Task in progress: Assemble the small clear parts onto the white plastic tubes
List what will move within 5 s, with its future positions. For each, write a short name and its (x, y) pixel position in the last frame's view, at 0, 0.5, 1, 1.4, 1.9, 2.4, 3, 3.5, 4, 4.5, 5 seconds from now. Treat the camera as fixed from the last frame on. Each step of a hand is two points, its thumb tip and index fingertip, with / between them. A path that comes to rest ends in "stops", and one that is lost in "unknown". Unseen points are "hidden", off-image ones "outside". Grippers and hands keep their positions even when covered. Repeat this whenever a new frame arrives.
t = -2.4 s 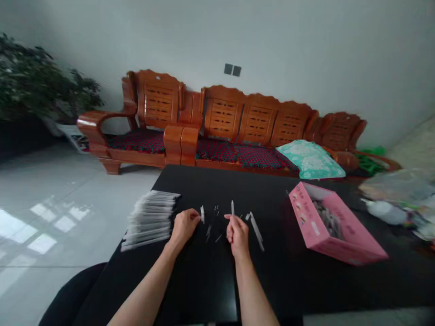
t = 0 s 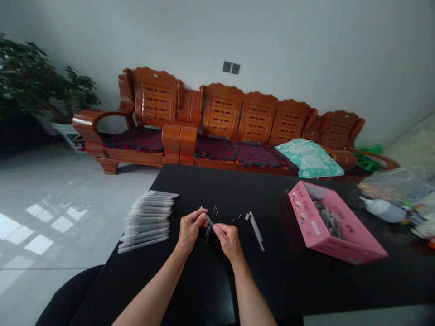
white plastic pen tube: (211, 223) (186, 208) (152, 205) hidden hidden hidden hidden hidden hidden hidden hidden
white plastic pen tube: (256, 226) (256, 226) (256, 226) (256, 226) (254, 225) (252, 223) (233, 211) (235, 216) stops
left hand: (207, 214)/(208, 211) (173, 201)/(172, 197) (135, 200)/(134, 202) (159, 198)/(157, 196) (195, 214)/(197, 212) (195, 214)/(198, 212) (198, 215)/(200, 215) (212, 232)/(210, 230) (211, 233)/(208, 233) stops
right hand: (215, 226)/(211, 234) (219, 224)/(216, 226) (219, 225)/(216, 227) (218, 224)/(215, 228) (260, 229)/(258, 228) (256, 230)/(256, 233) (230, 217)/(228, 220) (229, 219)/(228, 222) stops

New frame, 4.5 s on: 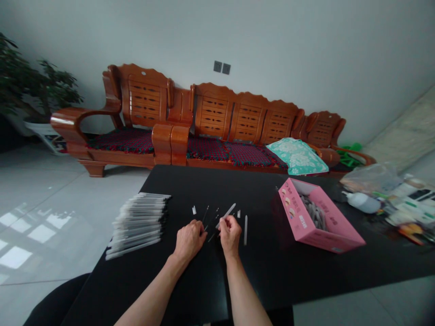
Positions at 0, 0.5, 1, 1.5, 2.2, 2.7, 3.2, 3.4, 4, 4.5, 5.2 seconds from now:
white plastic pen tube: (227, 214) (227, 214) (242, 215) (240, 214) (225, 218) stops
small dark pen tip: hidden hidden hidden hidden hidden (188, 244) (188, 244) (189, 241) (191, 232) (193, 225) (203, 225)
left hand: (204, 232)/(202, 233) (203, 229)/(201, 232) (203, 226)/(202, 230) (200, 222)/(202, 225) (207, 220)/(210, 216) (187, 205)/(187, 197) (191, 220)/(195, 218) (191, 232)/(192, 233) (193, 238)/(191, 235) (193, 226)/(193, 224) (204, 223)/(203, 221)
right hand: (222, 218)/(221, 222) (222, 218)/(221, 223) (237, 215)/(234, 218) (238, 214)/(235, 214) (221, 218)/(221, 218) (225, 219)/(222, 219) (221, 220)/(220, 220) (219, 220)/(218, 221) (218, 219)/(216, 221) (220, 218)/(217, 220) (218, 219)/(217, 218)

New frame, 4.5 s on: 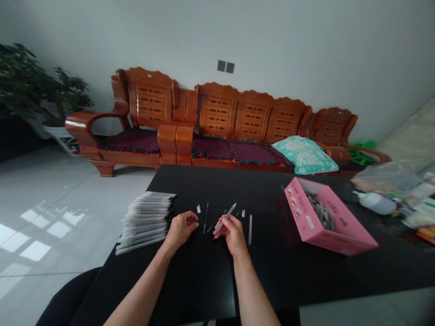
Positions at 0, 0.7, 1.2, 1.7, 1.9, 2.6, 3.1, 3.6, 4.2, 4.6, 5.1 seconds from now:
small dark pen tip: (198, 224) (208, 223) (209, 223) (209, 224) hidden hidden hidden hidden hidden hidden hidden
left hand: (198, 224)/(198, 222) (208, 222)/(208, 220) (210, 223)/(209, 223) (211, 223)/(209, 222) (208, 219)/(210, 222) (212, 223)/(210, 224) (212, 224)/(210, 223) (211, 223)/(210, 223) (211, 222)/(209, 228) (211, 223)/(211, 228) (211, 224)/(210, 223)

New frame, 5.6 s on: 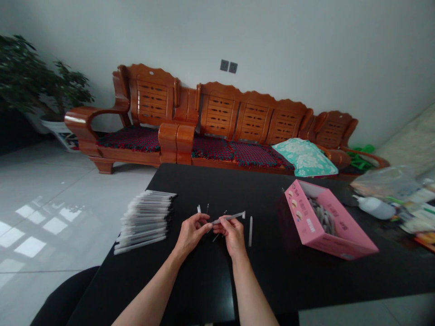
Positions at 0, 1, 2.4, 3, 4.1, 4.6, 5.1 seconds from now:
white plastic pen tube: (227, 218) (232, 210) (205, 219) (206, 221) (205, 219) (143, 208) hidden
left hand: (211, 224)/(210, 222) (193, 211)/(193, 209) (197, 207)/(199, 208) (200, 209)/(201, 210) (191, 204)/(191, 204) (127, 202)/(126, 201) (130, 203)/(126, 201)
right hand: (221, 218)/(221, 218) (230, 215)/(225, 216) (211, 228)/(207, 224) (210, 227)/(206, 225) (213, 225)/(210, 220) (215, 225)/(213, 221) (216, 223)/(214, 221)

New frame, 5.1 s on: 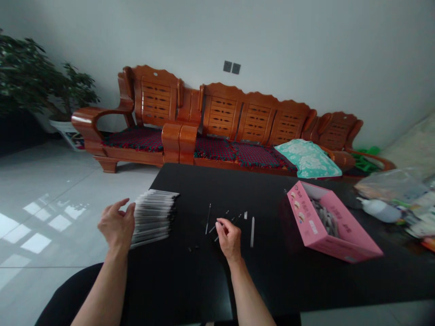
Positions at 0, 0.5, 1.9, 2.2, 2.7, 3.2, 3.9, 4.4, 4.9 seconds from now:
white plastic pen tube: (252, 232) (253, 230) (237, 219) (237, 219) (237, 219) (238, 218) (244, 217) stops
thin ink refill: (208, 218) (208, 218) (208, 218) (208, 218) (212, 215) (214, 212) (216, 219) stops
left hand: (134, 201)/(130, 199) (197, 215)/(199, 213) (202, 221)/(202, 219) (201, 223)/(201, 223) (207, 225)/(205, 226) (204, 222)/(204, 224) stops
right hand: (218, 223)/(216, 221) (251, 228)/(255, 233) (233, 218)/(233, 219) (234, 218)/(234, 219) (233, 218)/(233, 219) (235, 217)/(235, 218) (242, 215)/(241, 216) stops

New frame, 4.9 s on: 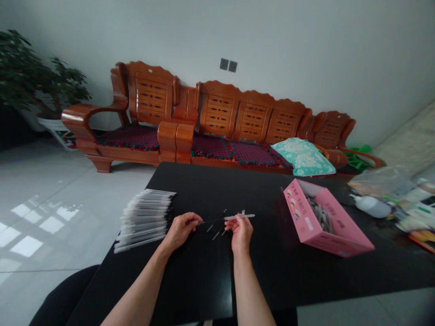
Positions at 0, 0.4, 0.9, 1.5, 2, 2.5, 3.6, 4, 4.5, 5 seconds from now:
white plastic pen tube: (239, 216) (237, 216) (224, 218) (230, 217) (229, 217) (226, 217) stops
left hand: (199, 221)/(202, 222) (201, 222)/(205, 223) (211, 227)/(212, 222) (195, 216)/(197, 214) (203, 221)/(204, 219) (209, 222)/(206, 221) stops
right hand: (237, 215)/(237, 215) (235, 215)/(234, 216) (223, 218)/(222, 218) (230, 216)/(228, 217) (229, 216)/(228, 216) (223, 217)/(224, 216) stops

